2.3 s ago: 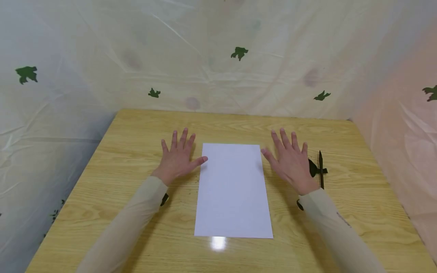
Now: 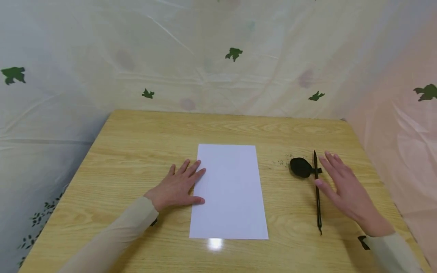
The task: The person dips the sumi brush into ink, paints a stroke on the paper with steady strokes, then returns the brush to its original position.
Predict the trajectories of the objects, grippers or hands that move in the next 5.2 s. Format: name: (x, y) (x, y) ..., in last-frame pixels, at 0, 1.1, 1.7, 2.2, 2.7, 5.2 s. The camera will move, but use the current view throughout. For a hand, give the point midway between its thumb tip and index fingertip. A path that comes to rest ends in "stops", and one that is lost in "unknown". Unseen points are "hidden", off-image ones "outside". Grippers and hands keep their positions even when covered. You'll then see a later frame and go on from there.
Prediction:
dark sumi ink brush: (318, 191) (318, 191) (317, 191) (317, 190) (316, 191) (350, 167)
right hand: (319, 169) (318, 189) (317, 196) (316, 195) (315, 194) (343, 161)

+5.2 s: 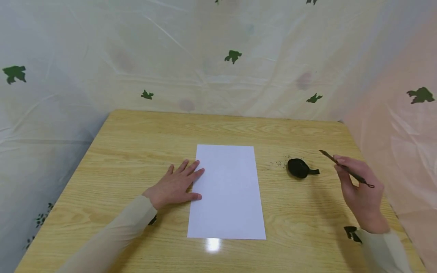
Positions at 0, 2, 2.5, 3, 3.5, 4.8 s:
dark sumi ink brush: (345, 168) (343, 149) (340, 150) stops
right hand: (338, 161) (339, 147) (337, 148) stops

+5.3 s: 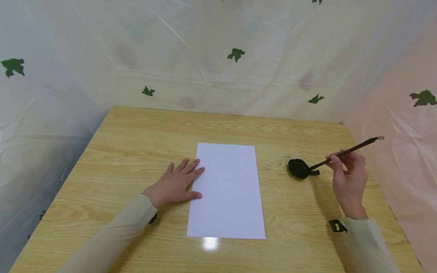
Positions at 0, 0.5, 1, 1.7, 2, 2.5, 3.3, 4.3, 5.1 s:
dark sumi ink brush: (342, 154) (345, 155) (346, 155) (346, 154) (346, 153) (347, 154) (349, 153) (351, 152) (355, 156)
right hand: (338, 153) (341, 154) (342, 153) (342, 152) (342, 152) (344, 153) (345, 151) (346, 152) (350, 154)

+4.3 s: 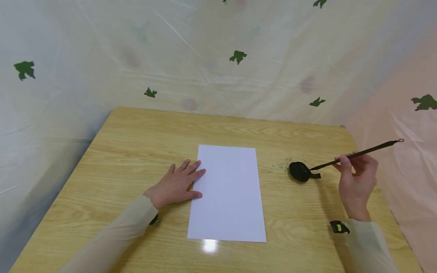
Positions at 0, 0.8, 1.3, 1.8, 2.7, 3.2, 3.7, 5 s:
dark sumi ink brush: (352, 155) (357, 159) (338, 159) (313, 156) (269, 156) (253, 158) (240, 159) (222, 161)
right hand: (348, 155) (352, 158) (328, 158) (305, 155) (263, 157) (248, 159) (236, 161) (218, 164)

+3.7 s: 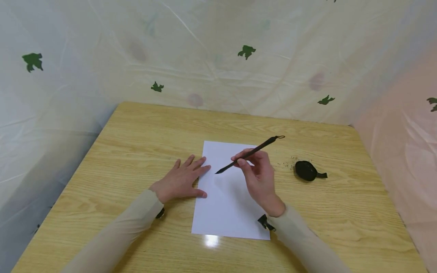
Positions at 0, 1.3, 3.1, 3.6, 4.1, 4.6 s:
dark sumi ink brush: (247, 155) (228, 158) (226, 159) (228, 159) (230, 159) (234, 159)
right hand: (242, 157) (223, 160) (223, 161) (224, 162) (226, 162) (229, 162)

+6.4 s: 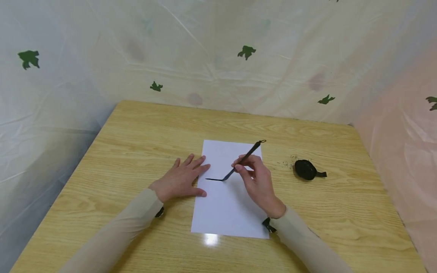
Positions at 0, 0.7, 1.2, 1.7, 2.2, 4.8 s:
dark sumi ink brush: (242, 160) (245, 160) (247, 161) (249, 162) (251, 162) (262, 163)
right hand: (238, 163) (240, 164) (242, 164) (244, 164) (246, 165) (256, 166)

